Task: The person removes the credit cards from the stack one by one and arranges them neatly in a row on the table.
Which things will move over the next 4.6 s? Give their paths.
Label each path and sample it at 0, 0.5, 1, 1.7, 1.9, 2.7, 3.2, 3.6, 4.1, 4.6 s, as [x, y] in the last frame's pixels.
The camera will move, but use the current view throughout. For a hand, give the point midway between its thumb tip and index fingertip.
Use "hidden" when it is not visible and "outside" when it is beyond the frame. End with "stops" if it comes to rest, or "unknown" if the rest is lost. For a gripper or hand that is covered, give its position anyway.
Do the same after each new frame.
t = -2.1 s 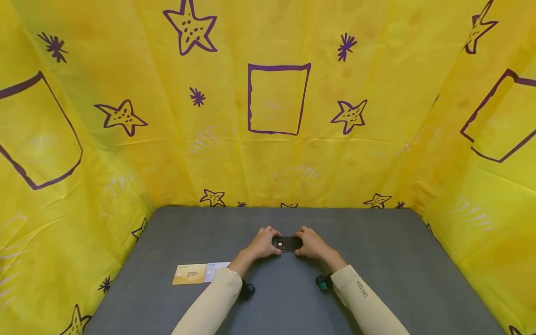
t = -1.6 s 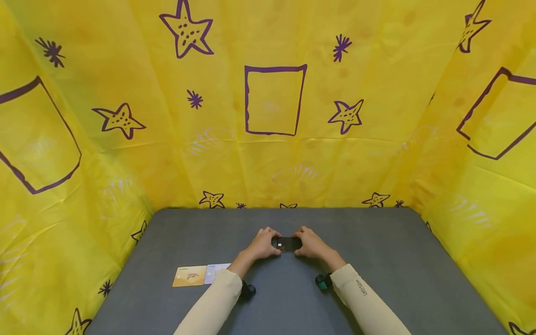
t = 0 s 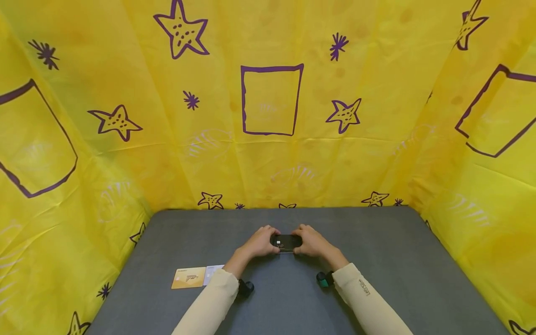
black credit card: [286, 242] [286, 242] [285, 242] [282, 243] [281, 244] [275, 247] [273, 250] [270, 252] [267, 254] [261, 256]
left hand: [278, 245] [277, 246] [275, 246] [272, 247] [270, 248] [264, 252] [261, 254] [259, 256] [255, 259] [249, 262]
right hand: [289, 246] [289, 245] [288, 245] [285, 247] [284, 247] [278, 250] [275, 252] [273, 255] [269, 257] [263, 260]

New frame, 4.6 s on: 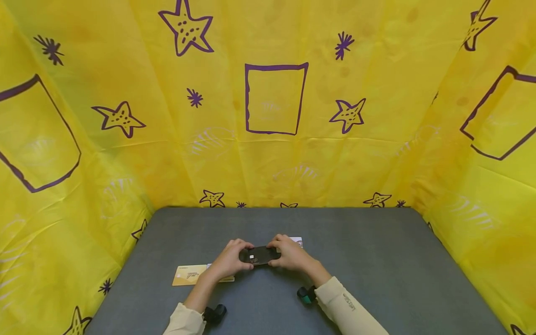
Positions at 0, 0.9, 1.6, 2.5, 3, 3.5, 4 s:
black credit card: [262, 255] [254, 265] [253, 268] [249, 270] stops
left hand: [250, 261] [242, 272] [238, 274] stops
right hand: [264, 259] [256, 269] [255, 272] stops

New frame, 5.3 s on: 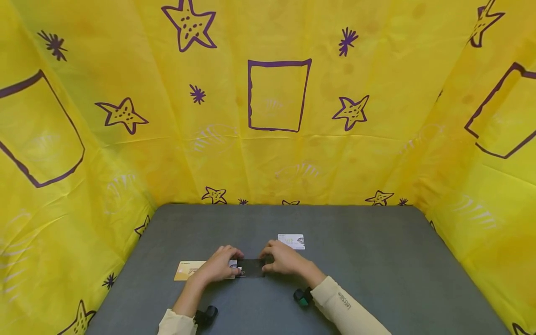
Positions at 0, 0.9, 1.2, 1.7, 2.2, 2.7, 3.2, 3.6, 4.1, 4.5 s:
left hand: [238, 268] [253, 249] [260, 245] [271, 241] [278, 241] [282, 243] [282, 244] [281, 244] [281, 244] [280, 241]
right hand: [258, 267] [274, 254] [278, 249] [285, 242] [291, 243] stops

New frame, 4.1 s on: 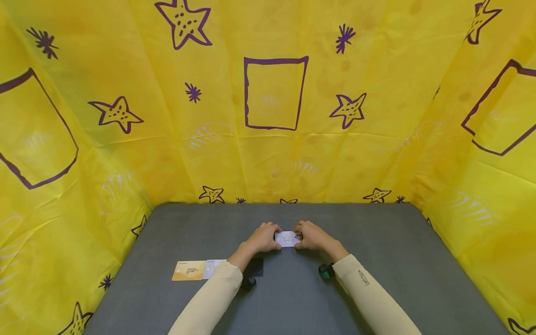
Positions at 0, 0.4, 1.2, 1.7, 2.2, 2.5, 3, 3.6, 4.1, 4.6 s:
left hand: [279, 242] [277, 240] [277, 238] [276, 239] [274, 239] [273, 240] [273, 241] [271, 242] [269, 245] [268, 248]
right hand: [291, 242] [291, 240] [290, 238] [289, 238] [288, 238] [288, 240] [287, 241] [285, 241] [283, 244] [281, 247]

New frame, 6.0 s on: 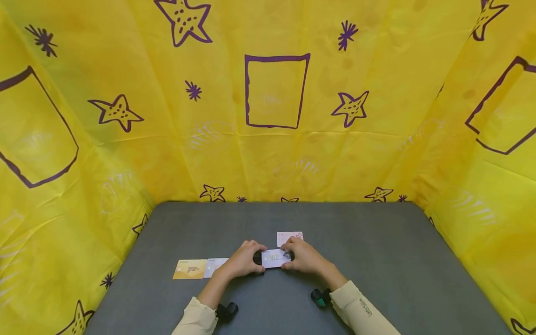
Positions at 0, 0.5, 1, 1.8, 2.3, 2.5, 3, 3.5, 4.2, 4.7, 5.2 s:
left hand: [263, 264] [262, 268] [262, 268] [262, 269] [263, 269] [263, 269] [263, 269] [263, 269] [263, 269] [270, 251] [281, 243]
right hand: [278, 262] [278, 267] [280, 267] [282, 270] [281, 269] [282, 269] [282, 269] [282, 270] [282, 269] [293, 245] [292, 244]

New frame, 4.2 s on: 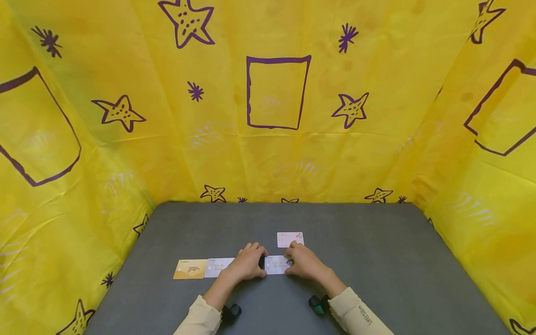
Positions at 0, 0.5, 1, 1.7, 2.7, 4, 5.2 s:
left hand: [264, 269] [271, 251] [282, 243] [282, 242] [280, 239] [280, 238] [281, 243]
right hand: [282, 268] [293, 245] [292, 244] [292, 242] [292, 239] [292, 237] [293, 242]

